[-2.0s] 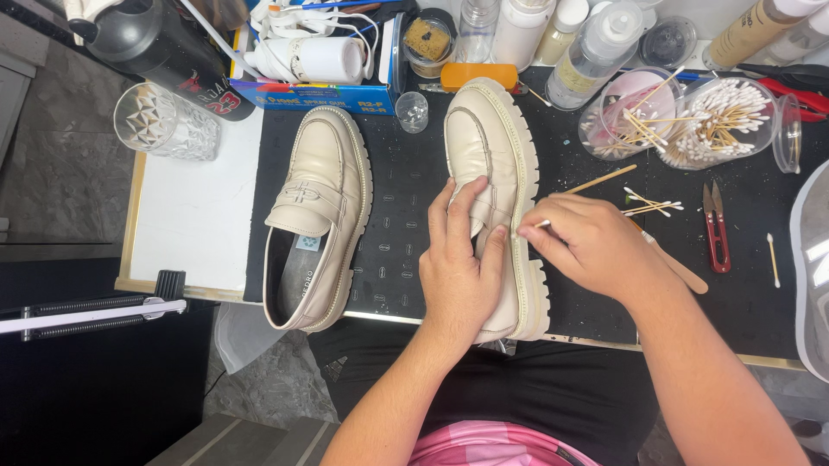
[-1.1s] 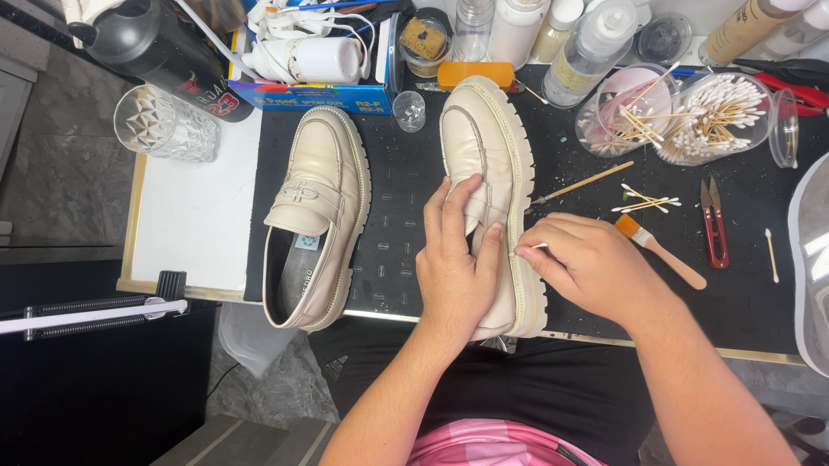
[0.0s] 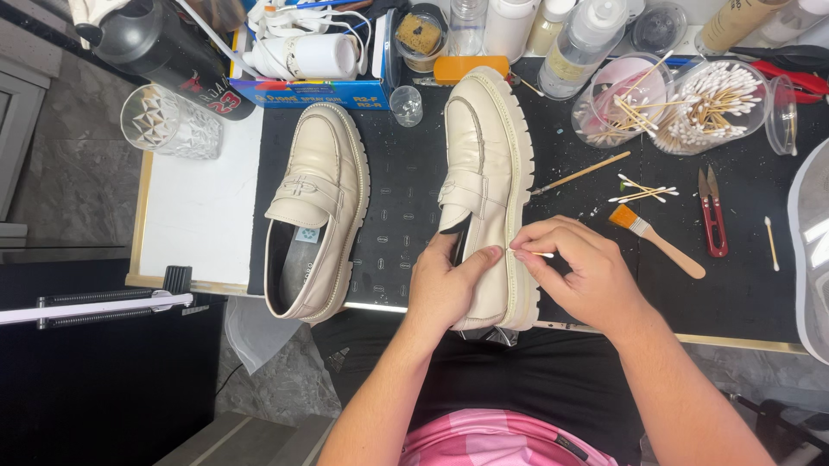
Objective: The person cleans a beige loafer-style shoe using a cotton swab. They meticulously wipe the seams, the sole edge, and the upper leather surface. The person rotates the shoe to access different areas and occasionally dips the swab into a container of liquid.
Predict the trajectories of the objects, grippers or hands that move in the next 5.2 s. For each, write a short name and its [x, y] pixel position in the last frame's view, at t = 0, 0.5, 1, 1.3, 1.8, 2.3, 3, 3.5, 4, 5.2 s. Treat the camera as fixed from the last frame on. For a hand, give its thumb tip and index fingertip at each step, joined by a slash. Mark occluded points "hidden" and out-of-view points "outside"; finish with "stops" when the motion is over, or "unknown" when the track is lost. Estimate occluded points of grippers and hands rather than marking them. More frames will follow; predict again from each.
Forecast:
beige loafer: [488, 197] [493, 196] [491, 197] [493, 196] [480, 198] [476, 198] [475, 198] [471, 198] [454, 203] [462, 199]
wooden cotton swab: [531, 252] [536, 286] [537, 309] [538, 275] [539, 297] [534, 313] [530, 309] [523, 313] [516, 292] [530, 291]
left hand: [496, 248]/[475, 230] [499, 247]/[477, 229] [500, 246]/[473, 224] [499, 244]/[473, 220] [487, 248]/[477, 224] [482, 250]/[473, 230] [481, 250]/[469, 232] [477, 249]/[469, 233] [464, 308]/[430, 247] [467, 275]/[460, 252]
right hand: [522, 257]/[529, 251] [522, 290]/[524, 283] [524, 306]/[527, 302] [527, 278]/[530, 274] [520, 301]/[522, 296] [515, 312]/[520, 309] [513, 311]/[519, 311] [509, 316]/[513, 314] [503, 293]/[514, 290] [524, 295]/[522, 287]

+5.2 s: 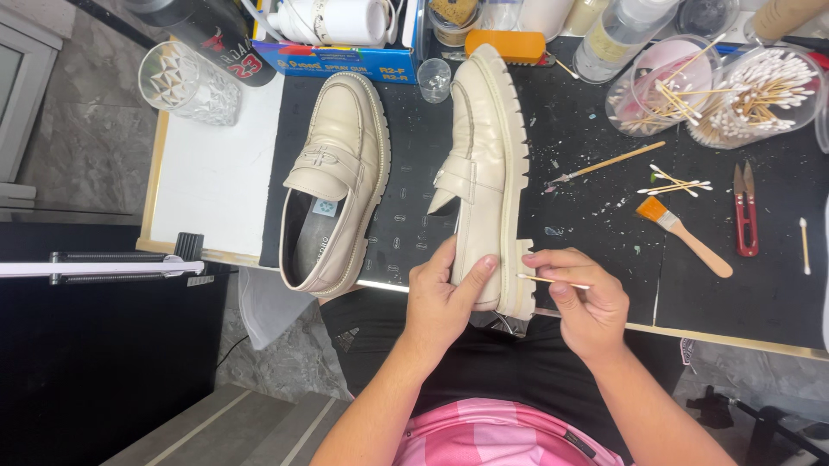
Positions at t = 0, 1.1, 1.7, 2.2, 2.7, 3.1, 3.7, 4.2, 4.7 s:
beige loafer: [490, 183] [552, 184] [501, 209] [509, 217] [537, 259] [499, 241] [495, 233] stops
wooden cotton swab: [554, 281] [633, 246] hidden hidden hidden hidden hidden hidden hidden
wooden cotton swab: hidden hidden hidden [684, 186] [678, 190] [678, 188] [692, 198] outside outside
left hand: [491, 260]/[483, 237] [565, 311]/[533, 312] [577, 339]/[543, 323] [486, 302]/[586, 255] [570, 298]/[557, 219] [557, 247]/[513, 200] [563, 239]/[561, 167] [560, 238]/[563, 167] [559, 237]/[560, 173]
right hand: [548, 285]/[546, 276] [642, 240]/[637, 239] [703, 152]/[712, 143] [677, 198]/[684, 194] [690, 195]/[698, 194] [688, 195]/[695, 196] [683, 197]/[693, 198] [699, 7]/[702, 5] outside

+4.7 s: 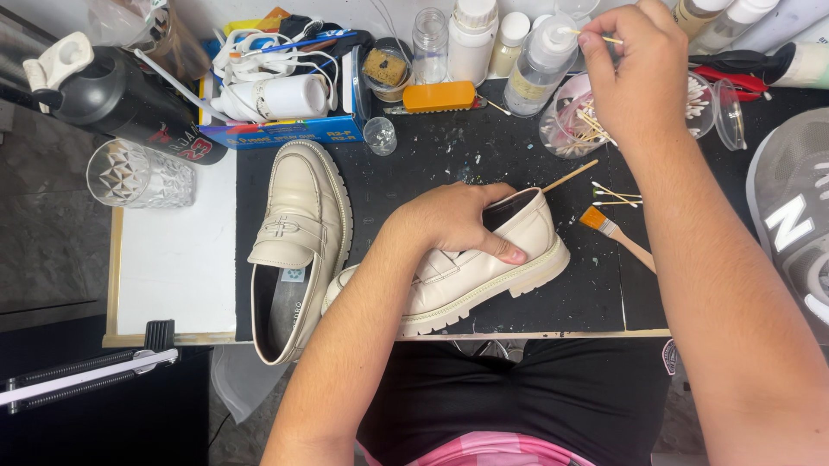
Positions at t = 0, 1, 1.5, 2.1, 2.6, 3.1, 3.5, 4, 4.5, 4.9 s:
beige loafer: [456, 269] [454, 269] [451, 269] [452, 265] [449, 235] [458, 240] [468, 236] stops
wooden cotton swab: [598, 36] [547, 263] [532, 265] [541, 266] [554, 217] [605, 47] [610, 28] [493, 269] [484, 273] [464, 288]
left hand: [519, 268]/[512, 201] [519, 264]/[520, 200] [518, 262]/[511, 200] [513, 260]/[508, 193] [468, 252]/[428, 173] [465, 279]/[402, 198] [470, 267]/[410, 191] [473, 266]/[418, 190] stops
right hand: [589, 36]/[592, 36] [544, 274]/[550, 263] [538, 272]/[541, 264] [541, 269]/[546, 260] [550, 217]/[553, 214] [609, 51]/[611, 55] [595, 27]/[602, 30] [497, 277]/[491, 267] [489, 280]/[485, 270] [480, 292]/[476, 280]

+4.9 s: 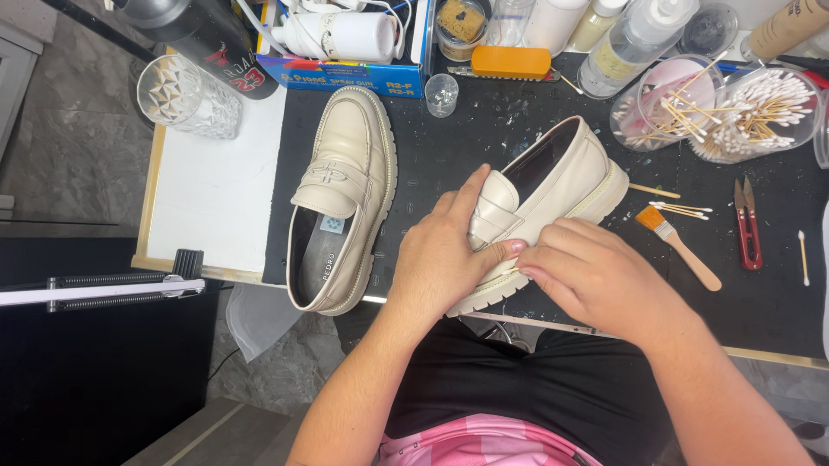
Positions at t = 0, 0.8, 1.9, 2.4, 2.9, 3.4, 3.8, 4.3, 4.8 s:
wooden cotton swab: [516, 269] [532, 256] [514, 270] [500, 275] [486, 281] [491, 279] [494, 278] [499, 276] [540, 245]
left hand: [528, 251]/[482, 164] [527, 251]/[480, 165] [528, 253]/[465, 172] [525, 252]/[468, 179] [523, 252]/[466, 180] [512, 246]/[472, 177] [510, 247]/[470, 180] [522, 256]/[464, 182] [527, 256]/[470, 183]
right hand: [531, 275]/[530, 262] [546, 263]/[544, 252] [529, 282]/[523, 268] [504, 300]/[491, 284] [509, 296]/[495, 279] [490, 303]/[481, 284] [486, 299]/[483, 284] [511, 289]/[512, 273] [559, 251]/[555, 237]

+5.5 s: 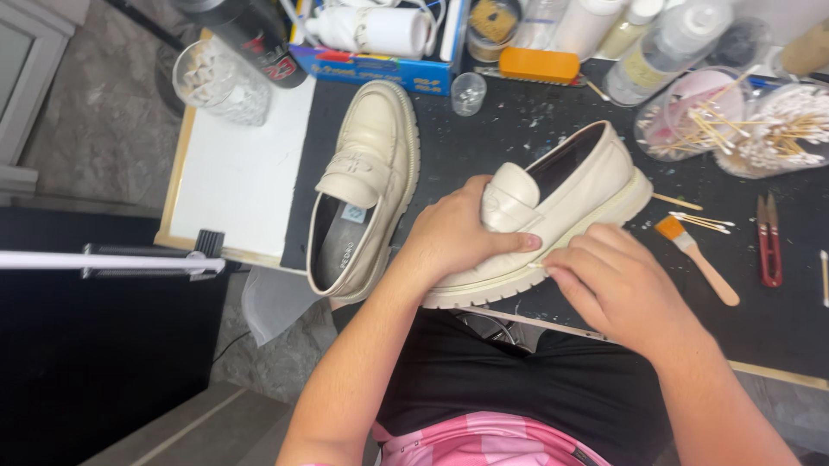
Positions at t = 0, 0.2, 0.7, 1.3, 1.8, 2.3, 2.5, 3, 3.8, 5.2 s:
beige loafer: [538, 220] [535, 221] [528, 221] [550, 238] [538, 217] [540, 217] [542, 218] [529, 228] [523, 225] [522, 222]
wooden cotton swab: [539, 265] [514, 283] [479, 298] [618, 253] [626, 273] [613, 314] [628, 308] [711, 213] [742, 12] [623, 297]
left hand: [539, 250]/[489, 181] [534, 256]/[490, 192] [534, 256]/[485, 202] [566, 239]/[492, 202] [555, 225]/[500, 217] [551, 235]/[529, 180] [552, 237]/[533, 181] [550, 245]/[515, 196] [547, 248]/[511, 195] [597, 314]/[595, 262]
right hand: [552, 280]/[552, 267] [527, 294]/[525, 282] [494, 308]/[492, 296] [627, 253]/[618, 255] [633, 269]/[626, 271] [605, 318]/[609, 310] [620, 309]/[623, 302] [711, 217]/[716, 190] [718, 15]/[730, 3] [614, 302]/[614, 292]

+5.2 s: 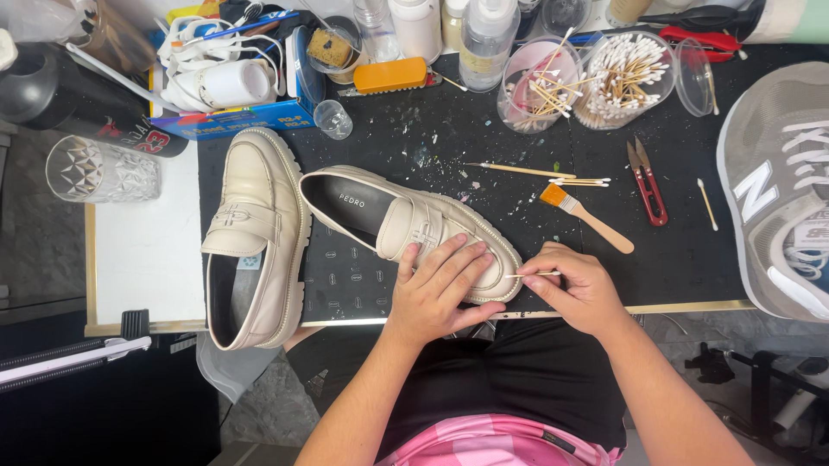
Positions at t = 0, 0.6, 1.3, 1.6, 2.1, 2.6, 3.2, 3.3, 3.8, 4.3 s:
left hand: [505, 300]/[486, 253] [506, 302]/[485, 254] [504, 300]/[487, 256] [504, 300]/[487, 257] [504, 299]/[487, 256] [505, 301]/[486, 258] [506, 296]/[488, 253] [507, 296]/[487, 253] [507, 295]/[488, 251] [509, 297]/[469, 252]

